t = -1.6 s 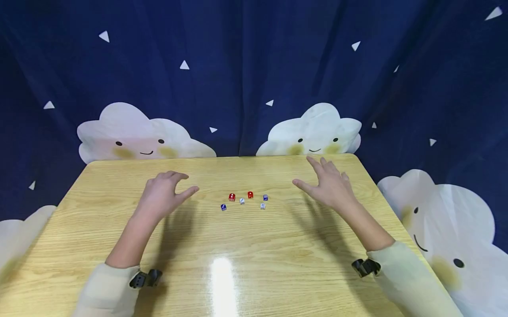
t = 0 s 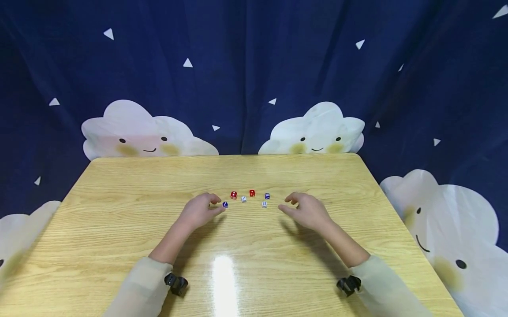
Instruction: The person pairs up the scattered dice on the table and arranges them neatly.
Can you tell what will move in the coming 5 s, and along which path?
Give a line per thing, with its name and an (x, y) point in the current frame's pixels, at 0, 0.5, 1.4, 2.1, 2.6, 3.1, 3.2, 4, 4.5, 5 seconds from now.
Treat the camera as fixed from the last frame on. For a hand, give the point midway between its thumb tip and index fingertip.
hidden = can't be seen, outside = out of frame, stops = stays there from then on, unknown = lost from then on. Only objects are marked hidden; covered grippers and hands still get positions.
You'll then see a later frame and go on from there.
blue die: (225, 204) (225, 205) (228, 208) (235, 215) (239, 218) stops
left hand: (225, 205) (226, 204) (230, 208) (237, 216) (241, 220) (241, 223) stops
right hand: (284, 204) (276, 211) (271, 215) (263, 218) (256, 217) (248, 219) (247, 219) (242, 223) (242, 223) (251, 215)

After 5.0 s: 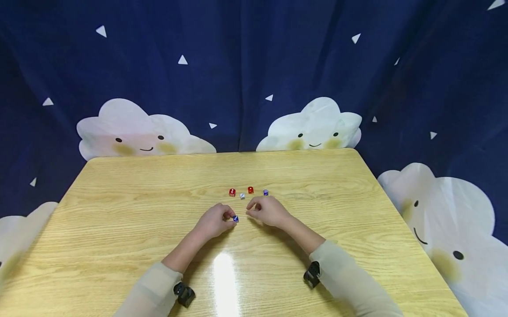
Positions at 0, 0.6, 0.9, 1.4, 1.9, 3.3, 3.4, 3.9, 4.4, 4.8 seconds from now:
blue die: (266, 192) (266, 192) (266, 192) (265, 192) (266, 192) (272, 195) (273, 195) (270, 198) (267, 202) (265, 204)
right hand: (249, 212) (267, 196) (272, 192) (268, 193) (269, 192) (276, 194) (276, 195) (273, 198) (270, 202) (268, 204)

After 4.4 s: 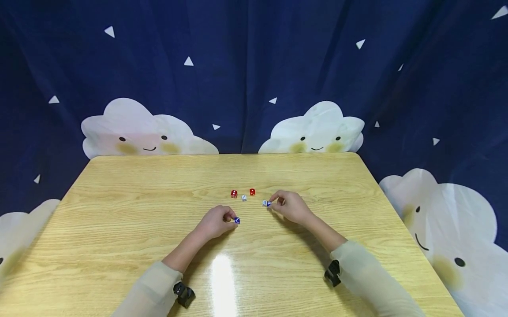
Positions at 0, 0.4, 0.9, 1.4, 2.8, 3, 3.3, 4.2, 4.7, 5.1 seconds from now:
blue die: (269, 204) (267, 206) (263, 208) (259, 213) (247, 220) (247, 220) (245, 220) stops
left hand: (239, 223) (239, 223) (238, 223) (238, 223) (239, 223) (239, 224) (238, 223) (239, 223) (238, 218) (239, 207)
right hand: (272, 204) (270, 206) (266, 209) (262, 214) (251, 221) (250, 221) stops

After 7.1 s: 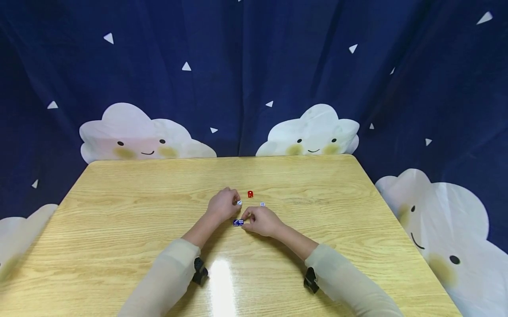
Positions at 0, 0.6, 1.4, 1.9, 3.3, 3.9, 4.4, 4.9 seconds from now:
white die: (239, 203) (236, 207) (235, 210) stops
left hand: (241, 204) (238, 209) (237, 212) stops

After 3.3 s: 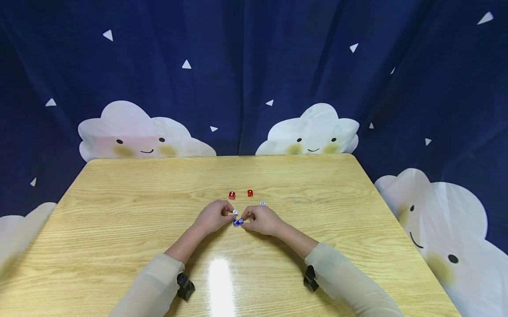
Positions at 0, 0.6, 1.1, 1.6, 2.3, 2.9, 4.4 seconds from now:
right hand: (244, 223) (244, 224) (249, 221) (263, 212) (267, 205) (264, 206) (257, 208)

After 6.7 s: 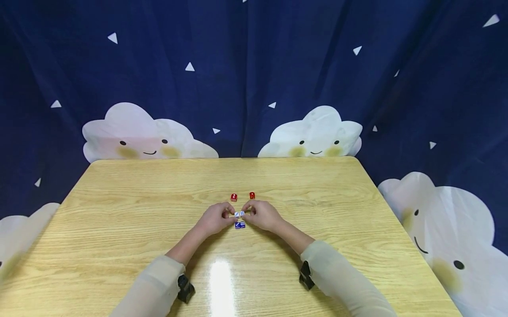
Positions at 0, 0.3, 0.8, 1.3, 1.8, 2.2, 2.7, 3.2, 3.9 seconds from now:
left hand: (238, 217) (238, 217) (237, 216) (228, 204) (233, 197) (235, 196) (236, 197) (237, 200) (238, 205)

